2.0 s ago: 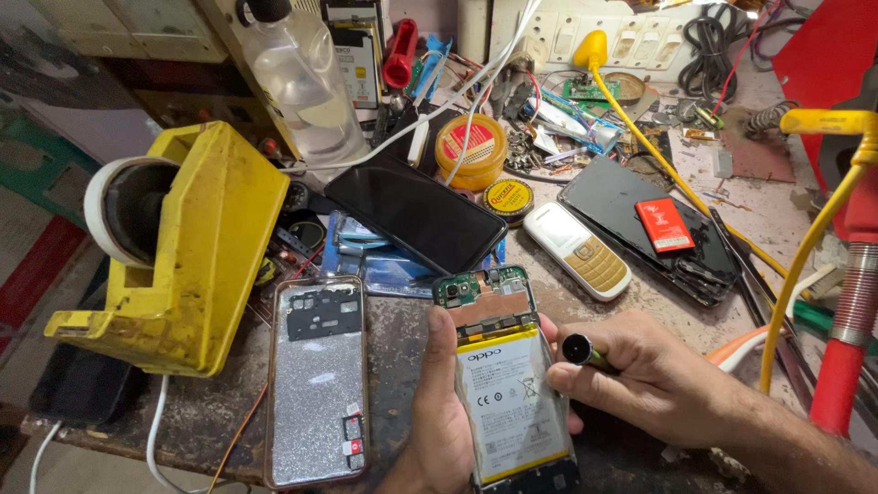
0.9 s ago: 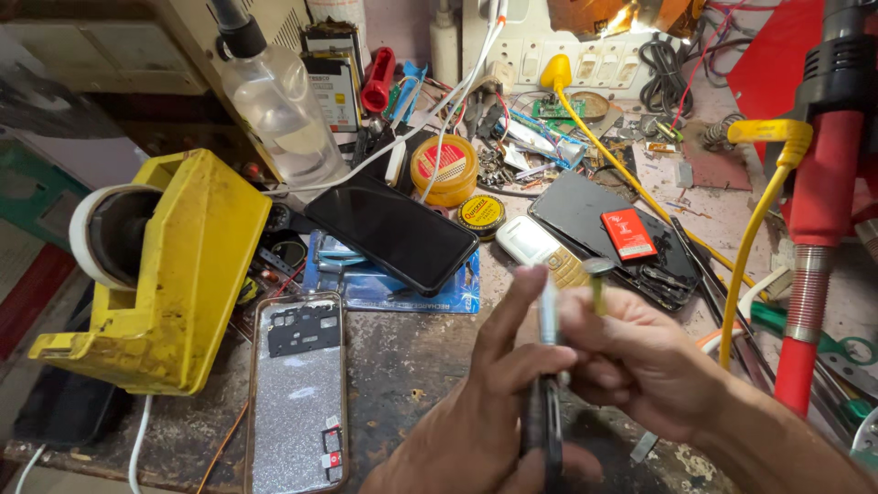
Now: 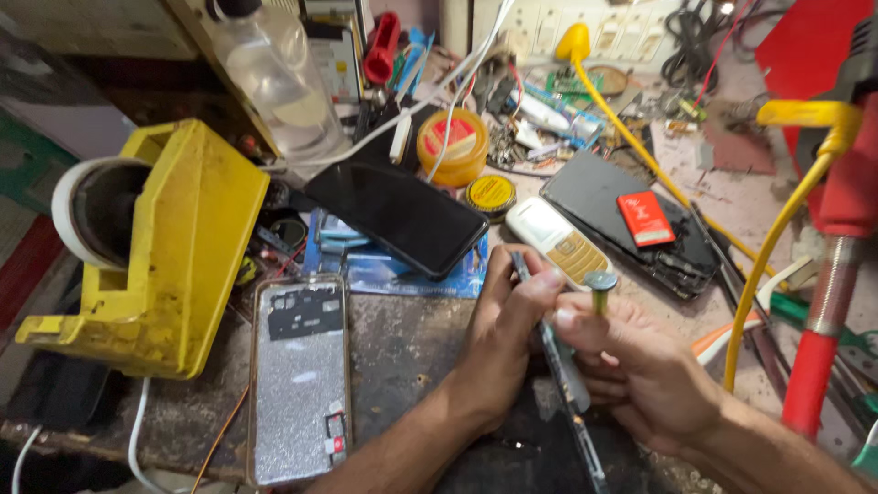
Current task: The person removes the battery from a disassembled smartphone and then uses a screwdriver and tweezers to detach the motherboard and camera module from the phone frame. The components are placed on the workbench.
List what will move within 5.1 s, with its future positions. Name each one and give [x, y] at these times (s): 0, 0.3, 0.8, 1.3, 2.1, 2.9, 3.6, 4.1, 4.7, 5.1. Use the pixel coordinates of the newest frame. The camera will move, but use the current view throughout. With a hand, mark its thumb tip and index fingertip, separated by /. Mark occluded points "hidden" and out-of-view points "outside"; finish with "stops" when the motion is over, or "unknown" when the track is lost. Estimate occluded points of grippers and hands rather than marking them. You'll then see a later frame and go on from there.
opened smartphone frame with motherboard: [560, 373] [542, 377] [524, 382] [523, 384] [446, 394] [453, 396] [493, 399] [479, 390] [517, 413] [512, 414]
white Oppo battery with yellow edges: [567, 370] [546, 374] [525, 373] [527, 375] [655, 278] [570, 347] stops
green precision screwdriver: [599, 302] [593, 310] [588, 312] [591, 313] [742, 210] [581, 431] [568, 407] [547, 407] [626, 441] [656, 277]
left hand: [548, 273]/[543, 278] [541, 285]/[535, 286] [527, 292]/[520, 281] [527, 293]/[527, 284] [409, 293]/[452, 250] [422, 295]/[474, 248] [482, 321]/[484, 296] [455, 305]/[445, 290] [520, 422]/[533, 338] [516, 401]/[516, 339]
right hand: [571, 313]/[574, 336] [563, 328]/[560, 346] [556, 326]/[561, 343] [561, 328]/[552, 338] [709, 222]/[676, 240] [518, 412]/[509, 385] [516, 445]/[527, 458] outside/[520, 424] [589, 394]/[568, 370] [597, 274]/[576, 282]

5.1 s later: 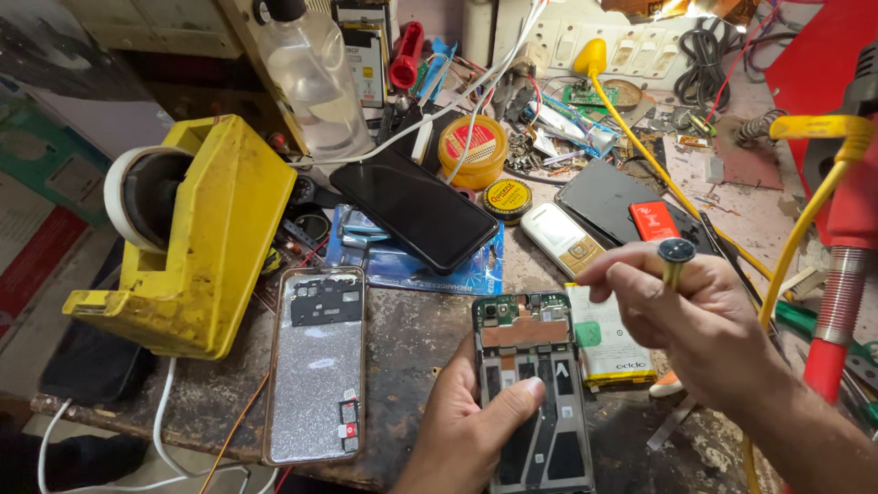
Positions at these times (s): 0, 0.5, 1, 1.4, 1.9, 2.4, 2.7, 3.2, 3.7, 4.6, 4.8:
opened smartphone frame with motherboard: [531, 398] [536, 389] [533, 390] [531, 388] [525, 384] [540, 386] [542, 391] [544, 397] [540, 400] [545, 407] [544, 410]
green precision screwdriver: [672, 272] [607, 365] [572, 384] [562, 389] [615, 376] [575, 391] [554, 410] [645, 405] [673, 284] [671, 244] [655, 253]
left hand: [536, 385]/[536, 329] [537, 374]/[534, 319] [537, 378]/[526, 318] [537, 378]/[527, 314] [488, 336]/[511, 313] [519, 381]/[529, 309] [531, 387]/[539, 331] [514, 348]/[538, 317] [535, 364]/[528, 312] [542, 382]/[535, 309] [543, 383]/[538, 313]
right hand: [616, 268]/[596, 276] [562, 345]/[575, 304] [547, 347]/[572, 310] [527, 361]/[554, 319] [560, 352]/[561, 290] [532, 359]/[561, 323] [536, 370]/[548, 335] [580, 352]/[584, 311] [740, 207]/[616, 261] [617, 275]/[600, 267] [605, 289]/[599, 276]

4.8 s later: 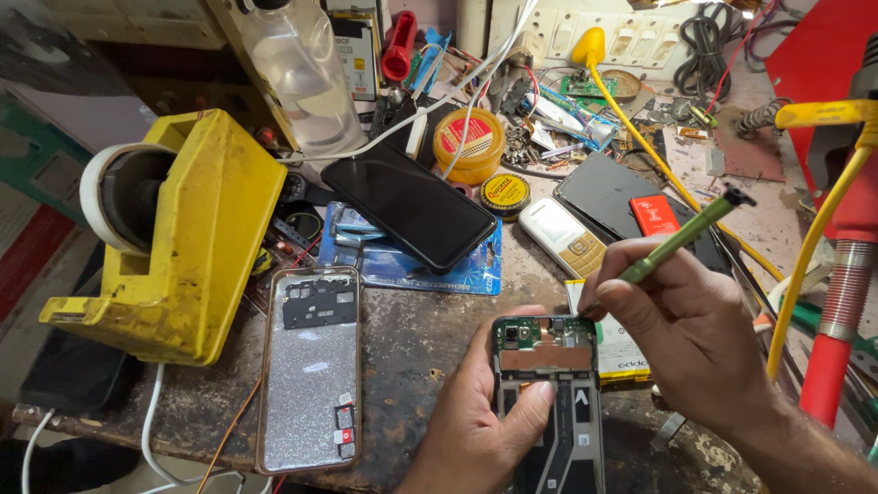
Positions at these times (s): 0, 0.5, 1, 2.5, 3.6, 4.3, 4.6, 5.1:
green precision screwdriver: [661, 252] [643, 258] [625, 256] [659, 240] [648, 263] [628, 258] [622, 259] [618, 261]
left hand: [546, 389]/[539, 315] [543, 400]/[546, 329] [549, 402]/[550, 337] [567, 393]/[531, 326] [565, 399]/[532, 317] [576, 402]/[541, 327] [573, 410]/[544, 330] [585, 416]/[551, 327]
right hand: [610, 290]/[602, 276] [600, 307]/[593, 287] [597, 295]/[585, 294] [619, 276]/[606, 270] [599, 305]/[592, 286] [596, 299]/[583, 290] [597, 295]/[582, 295] [598, 296]/[586, 301]

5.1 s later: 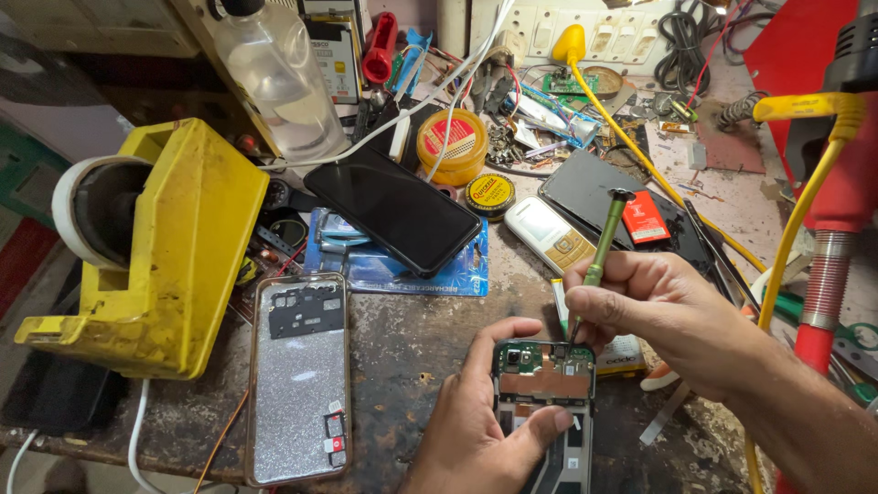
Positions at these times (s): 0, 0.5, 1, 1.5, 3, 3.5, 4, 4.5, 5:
opened smartphone frame with motherboard: [543, 431] [546, 430] [541, 425] [540, 424] [543, 420] [538, 423] [533, 420] [533, 414] [533, 413]
green precision screwdriver: [599, 261] [591, 258] [612, 251] [601, 269] [681, 218] stops
left hand: [570, 418]/[536, 329] [571, 413]/[545, 329] [565, 406]/[520, 324] [567, 403]/[517, 322] [561, 398]/[528, 314] [558, 404]/[525, 316] [551, 406]/[519, 321] [552, 397]/[516, 324] [552, 396]/[515, 321]
right hand: [582, 296]/[570, 301] [578, 296]/[558, 308] [585, 290]/[568, 286] [563, 310]/[555, 301] [691, 439]/[667, 420] [744, 459]/[692, 419] [635, 229]/[630, 188] [670, 245]/[685, 220] [620, 270]/[658, 234]

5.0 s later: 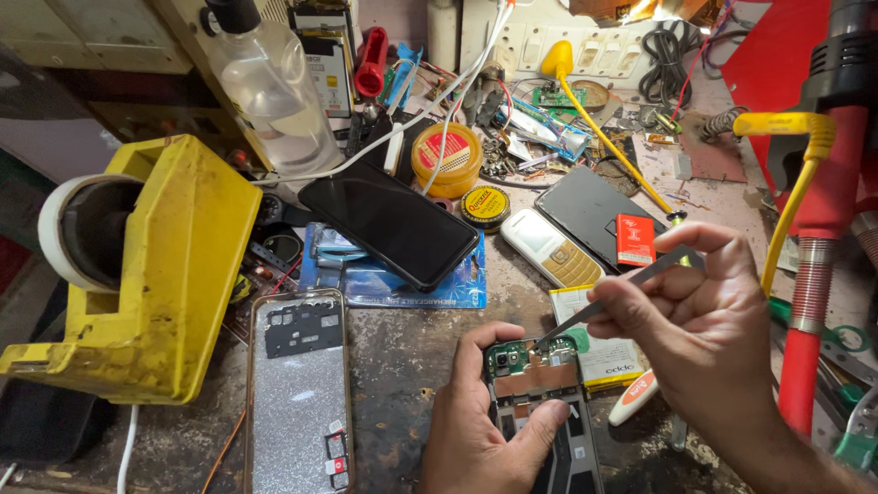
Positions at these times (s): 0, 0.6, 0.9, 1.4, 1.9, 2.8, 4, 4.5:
opened smartphone frame with motherboard: [542, 427] [543, 424] [542, 422] [542, 420] [539, 420] [544, 426] [538, 405] [529, 400]
metal tweezers: [613, 294] [606, 290] [628, 276] [633, 276] [665, 276] [614, 315] [617, 426] [537, 426]
left hand: [560, 409]/[520, 335] [559, 407]/[520, 335] [559, 406]/[517, 332] [557, 405]/[515, 329] [557, 404]/[508, 320] [568, 415]/[521, 329] [516, 401]/[485, 305] [510, 397]/[479, 306]
right hand: [623, 282]/[658, 246] [623, 273]/[636, 237] [632, 272]/[664, 200] [618, 290]/[660, 197] [634, 286]/[648, 273] [595, 341]/[601, 305] [570, 420]/[591, 407] [560, 446]/[575, 433]

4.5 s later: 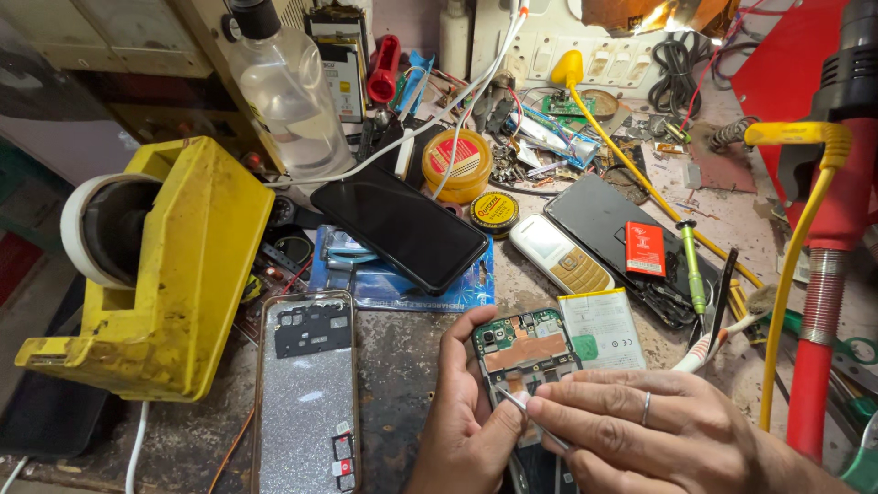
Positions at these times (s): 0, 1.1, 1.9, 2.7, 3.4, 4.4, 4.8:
opened smartphone frame with motherboard: [539, 405] [532, 397] [532, 394] [537, 395] [559, 405] stops
metal tweezers: [549, 429] [525, 415] [534, 420] [659, 289] [654, 346] [671, 305] [670, 314]
left hand: [520, 401]/[490, 310] [513, 396]/[480, 312] [517, 389]/[482, 308] [522, 380]/[482, 308] [555, 408]/[494, 339] [549, 412]/[494, 347] [548, 416]/[495, 349]
right hand: [572, 450]/[587, 437] [569, 442]/[548, 413] [563, 450]/[545, 429] [618, 314]/[633, 289] [586, 341]/[629, 324] [612, 314]/[629, 297] [607, 323]/[626, 306]

